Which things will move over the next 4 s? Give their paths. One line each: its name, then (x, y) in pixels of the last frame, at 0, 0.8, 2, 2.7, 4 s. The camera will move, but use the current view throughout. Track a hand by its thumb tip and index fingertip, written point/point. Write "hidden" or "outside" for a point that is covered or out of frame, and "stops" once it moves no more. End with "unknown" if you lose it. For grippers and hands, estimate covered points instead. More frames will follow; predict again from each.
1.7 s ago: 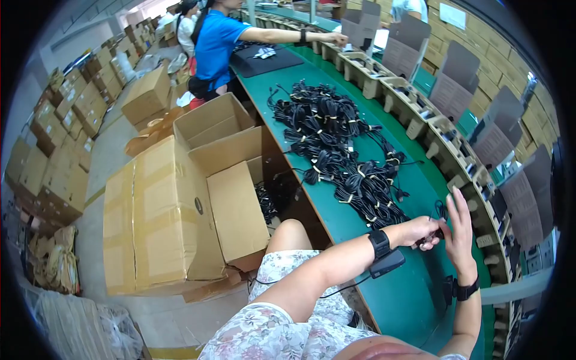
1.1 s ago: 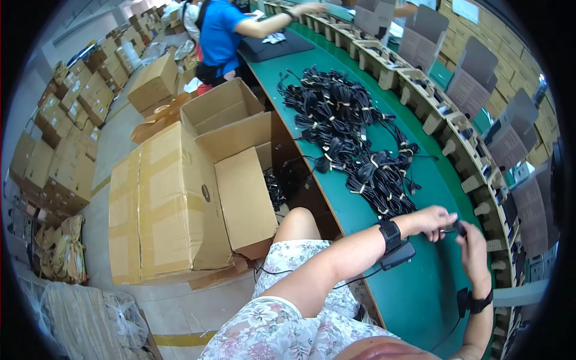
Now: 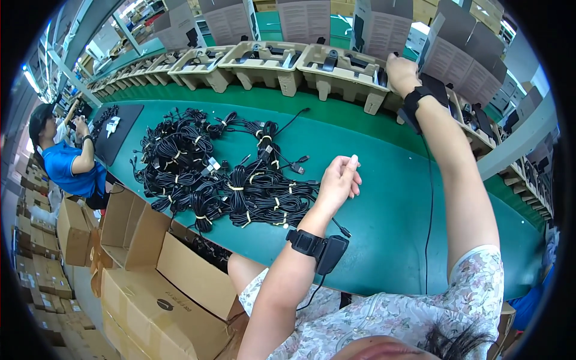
coiled black USB cable: hidden hidden hidden (330, 116) (368, 40)
left hand: (355, 157)/(358, 166) (355, 157)/(356, 165) (356, 162)/(356, 166) (329, 140)/(339, 137) (352, 167)/(344, 151)
right hand: (394, 65)/(395, 63) (402, 68)/(405, 66) (317, 104)/(302, 97) (326, 117)/(322, 118) (371, 49)/(370, 47)

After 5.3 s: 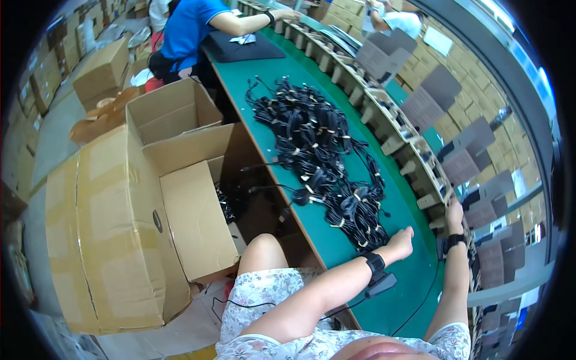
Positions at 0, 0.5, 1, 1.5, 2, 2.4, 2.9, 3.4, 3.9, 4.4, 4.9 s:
left hand: (406, 244)/(410, 235) (423, 248)/(423, 244) (418, 262)/(419, 259) (406, 246)/(408, 244) (388, 226)/(390, 225) (382, 211)/(384, 209) (378, 346)/(393, 351) (373, 359)/outside (375, 358)/outside (376, 351)/(389, 354) (376, 346)/(388, 349)
right hand: (448, 199)/(450, 201) (458, 204)/(460, 202) (451, 217)/(455, 212) (438, 219)/(448, 211) (430, 301)/(440, 287) outside outside outside outside outside outside

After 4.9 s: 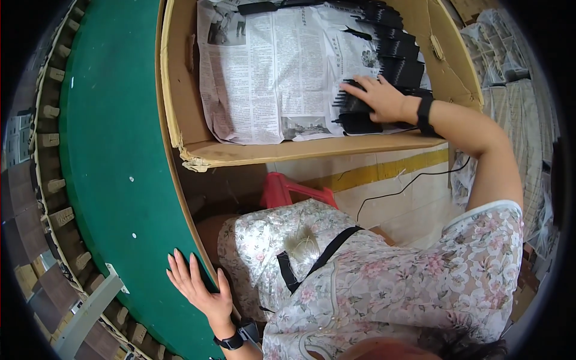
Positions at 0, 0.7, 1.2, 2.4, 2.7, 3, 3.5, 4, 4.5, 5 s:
stack of black plastic plates: (362, 108) (192, 87) (157, 312) (156, 302) stops
black plastic plate: hidden hidden hidden outside outside (47, 294) (70, 286) (73, 295) stops
black plastic plate: hidden hidden hidden (188, 342) (188, 342) (188, 342) (188, 342) (188, 342) (187, 341) (160, 350)
left hand: (215, 272)/(193, 255) (217, 261)/(189, 249) (184, 331)/(171, 338) (180, 351)/(180, 346) (181, 342)/(184, 338) (180, 336)/(185, 336) (184, 338)/(189, 338) (179, 335)/(184, 334) (180, 336)/(181, 338) (177, 348)/(179, 345)
right hand: (373, 117)/(343, 89) (213, 112)/(148, 58) (156, 309)/(139, 320) (188, 346)/(171, 353) (111, 347)/(103, 341) (36, 250)/(35, 240) (65, 260)/(69, 258) (55, 254)/(50, 246) (175, 339)/(164, 343) (141, 352)/(136, 345)

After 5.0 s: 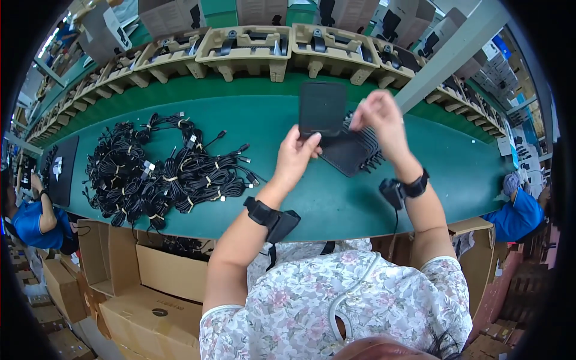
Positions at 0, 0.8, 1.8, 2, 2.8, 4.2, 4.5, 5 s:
coiled black USB cable: hidden (186, 174) (186, 174) (184, 174) (318, 85) (342, 35) (349, 33) (343, 38)
black plastic plate: (322, 109) (298, 101) (374, 47) stops
left hand: (319, 137)/(315, 140) (324, 150)/(319, 150) (329, 142)/(329, 137) (327, 135)/(329, 126) (288, 111)/(271, 96) (304, 129)/(310, 130) (304, 130)/(309, 130) (300, 130)/(304, 129)
right hand: (363, 105)/(363, 99) (304, 98)/(302, 81) (207, 128)/(197, 126) (184, 173)/(169, 179) (312, 92)/(307, 79) (347, 38)/(351, 38) (350, 36)/(353, 37) (342, 39)/(343, 39)

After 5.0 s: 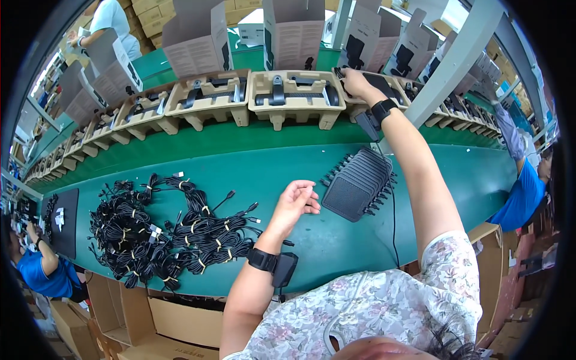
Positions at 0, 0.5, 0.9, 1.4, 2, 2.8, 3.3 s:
black plastic plate: (346, 198) (346, 198) (346, 198) (335, 200) (342, 88) (329, 73) (337, 69)
left hand: (310, 188)/(314, 185) (306, 192)/(309, 188) (309, 191)/(311, 185) (321, 202)/(314, 185) (304, 184)/(301, 178) (305, 182)/(301, 175) (312, 180)/(312, 175)
right hand: (341, 78)/(342, 77) (341, 79)/(346, 77) (345, 78)/(346, 76) (337, 213)/(341, 191) (352, 82)/(359, 81) (337, 62)/(345, 66) (341, 63)/(346, 58)

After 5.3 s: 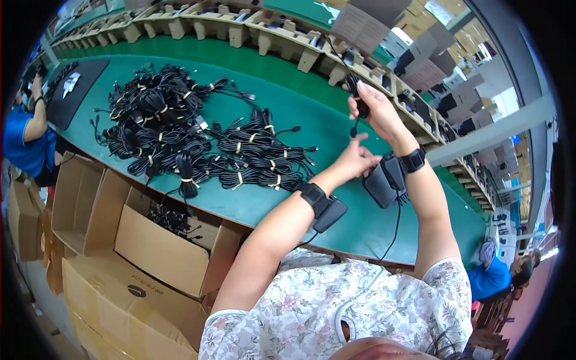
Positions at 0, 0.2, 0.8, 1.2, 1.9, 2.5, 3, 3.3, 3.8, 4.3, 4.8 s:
coiled black USB cable: (357, 94) (391, 120) (372, 160) (362, 164) (417, 97) hidden hidden hidden hidden hidden hidden
black plastic plate: (379, 188) (379, 188) (379, 188) (379, 188) (379, 188) (379, 188) (379, 188) (379, 188) (376, 182) (414, 119) (395, 82)
left hand: (376, 161)/(371, 154) (367, 159)/(362, 141) (370, 159)/(376, 164) (361, 153)/(362, 164) (351, 150)/(352, 154) (350, 149)/(351, 153) (349, 150)/(350, 153) (363, 164)/(355, 156) (356, 181)/(351, 167) (353, 157)/(347, 158) (355, 164)/(350, 162)
right hand: (354, 87)/(345, 92) (390, 113)/(385, 111) (377, 152)/(382, 137) (381, 164)/(381, 149) (423, 96)/(423, 96) (402, 98)/(401, 97) (407, 104)/(406, 100) (411, 107)/(412, 105) (374, 197)/(389, 173) (430, 116)/(430, 111) (399, 74)/(398, 70)

